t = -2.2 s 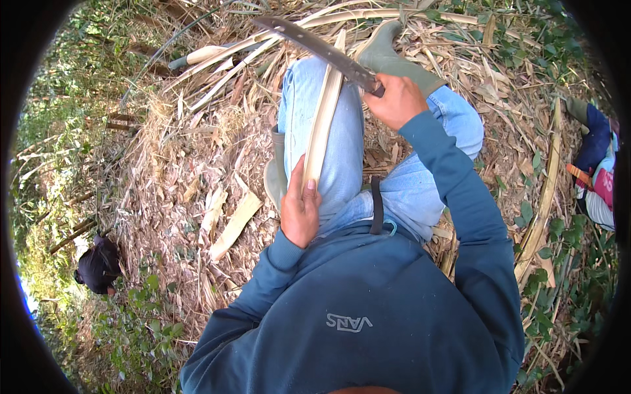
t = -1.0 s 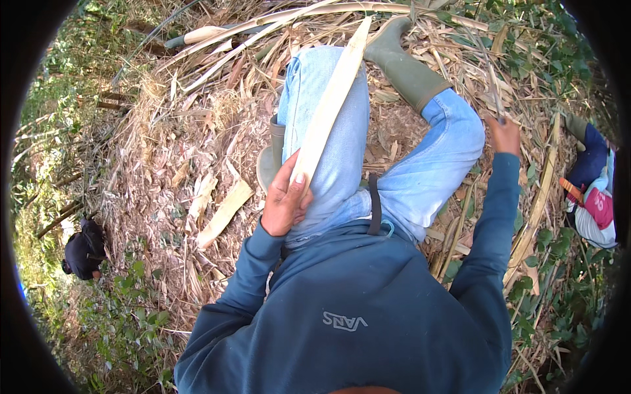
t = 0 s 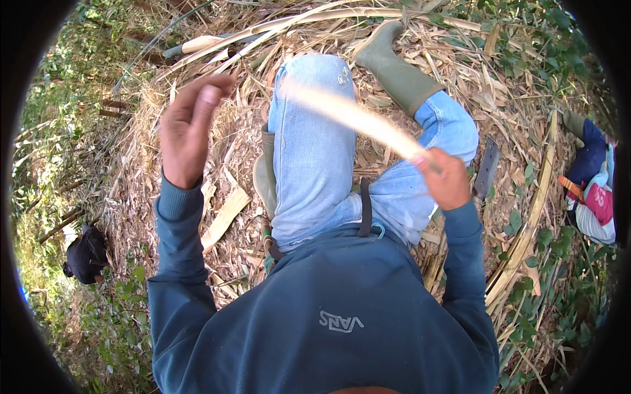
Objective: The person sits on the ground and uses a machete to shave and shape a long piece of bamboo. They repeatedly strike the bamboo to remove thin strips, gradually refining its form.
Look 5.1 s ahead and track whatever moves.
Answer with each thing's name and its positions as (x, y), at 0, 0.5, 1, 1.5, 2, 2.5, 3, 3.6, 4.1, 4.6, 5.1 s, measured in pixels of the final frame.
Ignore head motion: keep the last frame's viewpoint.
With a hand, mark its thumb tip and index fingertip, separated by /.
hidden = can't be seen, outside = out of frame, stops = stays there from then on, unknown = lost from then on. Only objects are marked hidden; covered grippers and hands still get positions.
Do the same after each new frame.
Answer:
machete with wooden handle: (483, 183) (483, 183) (483, 183) (485, 184) (498, 183) (449, 87) (306, 154) (320, 94) (316, 144) (310, 168) (313, 149)
pale tapered bamboo slat: (360, 120) (490, 102) (327, 113) (319, 106) (315, 104) (311, 106) (313, 107) (315, 114) (312, 115) (309, 112) (309, 108)
left hand: (218, 87)/(228, 83) (291, 38)/(279, 34) (317, 147)/(329, 143) (309, 144)/(323, 143) (302, 158)/(320, 145) (301, 157)/(315, 153) (305, 167)/(308, 156) (305, 174)/(307, 161) (302, 180)/(308, 175) (294, 168)/(308, 183) (296, 163)/(309, 178)
right hand: (417, 156)/(424, 161) (481, 166)/(468, 172) (327, 156)/(323, 158) (476, 196)/(489, 198) (497, 191)/(493, 201) (439, 150)/(445, 138) (363, 173)/(370, 159) (365, 125)/(376, 117) (362, 143)/(366, 126) (359, 171)/(365, 155) (362, 158)/(367, 142)

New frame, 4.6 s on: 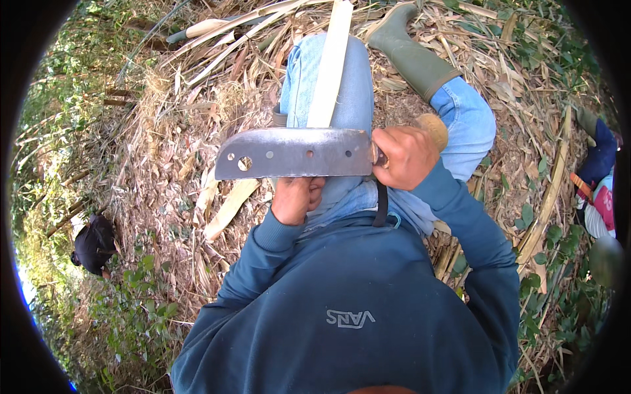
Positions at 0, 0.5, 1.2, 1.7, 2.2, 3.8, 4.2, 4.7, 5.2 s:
machete with wooden handle: (327, 153) (331, 133) (345, 83) (329, 122) (343, 133) (353, 131) (358, 114) (333, 189) (339, 165)
left hand: (308, 152)/(322, 167) (311, 147)/(324, 163) (310, 149)/(323, 167) (310, 153)/(322, 169) (306, 164)/(315, 181) (303, 169)/(310, 185) (303, 170)/(311, 185) (284, 160)/(307, 162) (291, 160)/(310, 175)
right hand: (377, 157)/(383, 140) (380, 144)/(385, 127) (388, 127)/(397, 115) (380, 140)/(387, 127) (396, 133)/(395, 119) (399, 139)/(405, 128) (403, 121)/(408, 106) (381, 185)/(384, 172) (392, 163)/(394, 148)

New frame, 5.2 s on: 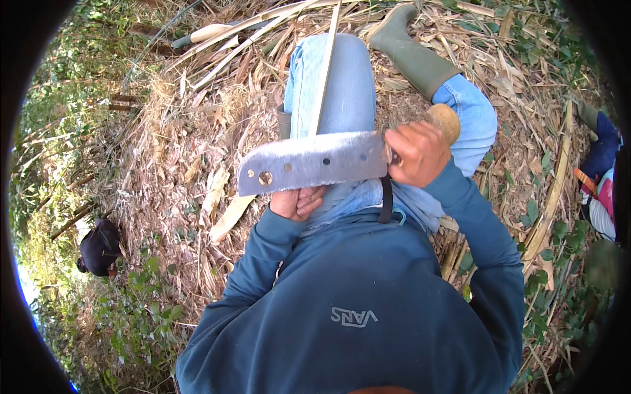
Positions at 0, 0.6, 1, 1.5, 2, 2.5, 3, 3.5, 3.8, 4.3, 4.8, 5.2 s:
machete with wooden handle: (343, 158) (344, 160) (340, 170) (343, 112) (336, 173) (344, 98) (344, 90) (359, 84) (353, 108) (350, 94) (356, 77) (389, 44)
pale tapered bamboo slat: (321, 91) (326, 103) (331, 97) (331, 96) (331, 102) (327, 112) (325, 115) (328, 97) (333, 90) (334, 100) stops
left hand: (296, 158)/(315, 172) (306, 158)/(317, 185) (313, 155)/(329, 172) (315, 146)/(329, 169) (311, 150)/(326, 165) (305, 153)/(312, 181) (304, 167)/(308, 191) (311, 149)/(327, 169) (317, 148)/(329, 166) (314, 152)/(325, 173) (309, 157)/(317, 179) (307, 163)/(315, 185)
right hand: (396, 158)/(397, 143) (398, 157)/(404, 146) (392, 165)/(397, 155) (396, 151)/(403, 142) (390, 165)/(396, 153) (396, 127)/(403, 114) (397, 115)/(403, 103) (401, 126)/(409, 117) (400, 136)/(411, 128) (399, 126)/(407, 117) (406, 102)/(413, 90) (419, 78)/(427, 71)

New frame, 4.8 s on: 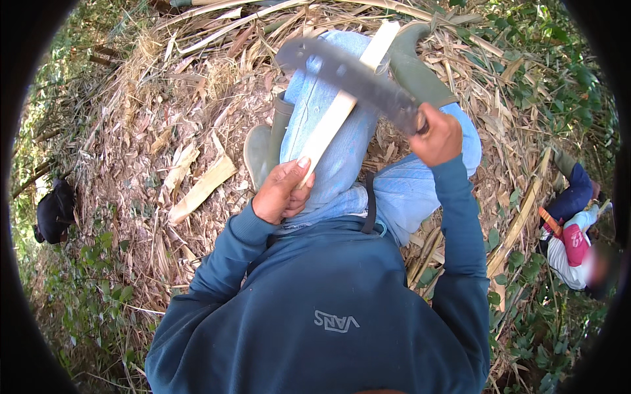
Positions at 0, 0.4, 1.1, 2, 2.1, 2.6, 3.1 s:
machete with wooden handle: (367, 87) (407, 63) (363, 108) (376, 85) (366, 90) (372, 83) (343, 137)
left hand: (304, 159)/(308, 183) (301, 164)/(304, 188) (311, 165)/(313, 188) (299, 168)/(301, 191) (297, 168)/(299, 191) (295, 172)/(297, 195) (302, 174)/(306, 194)
right hand: (410, 124)/(419, 115) (427, 104)/(435, 99) (403, 148)/(412, 143) (408, 128)/(417, 119) (400, 132)/(409, 125) (409, 115)/(417, 107) (387, 154)/(400, 148)

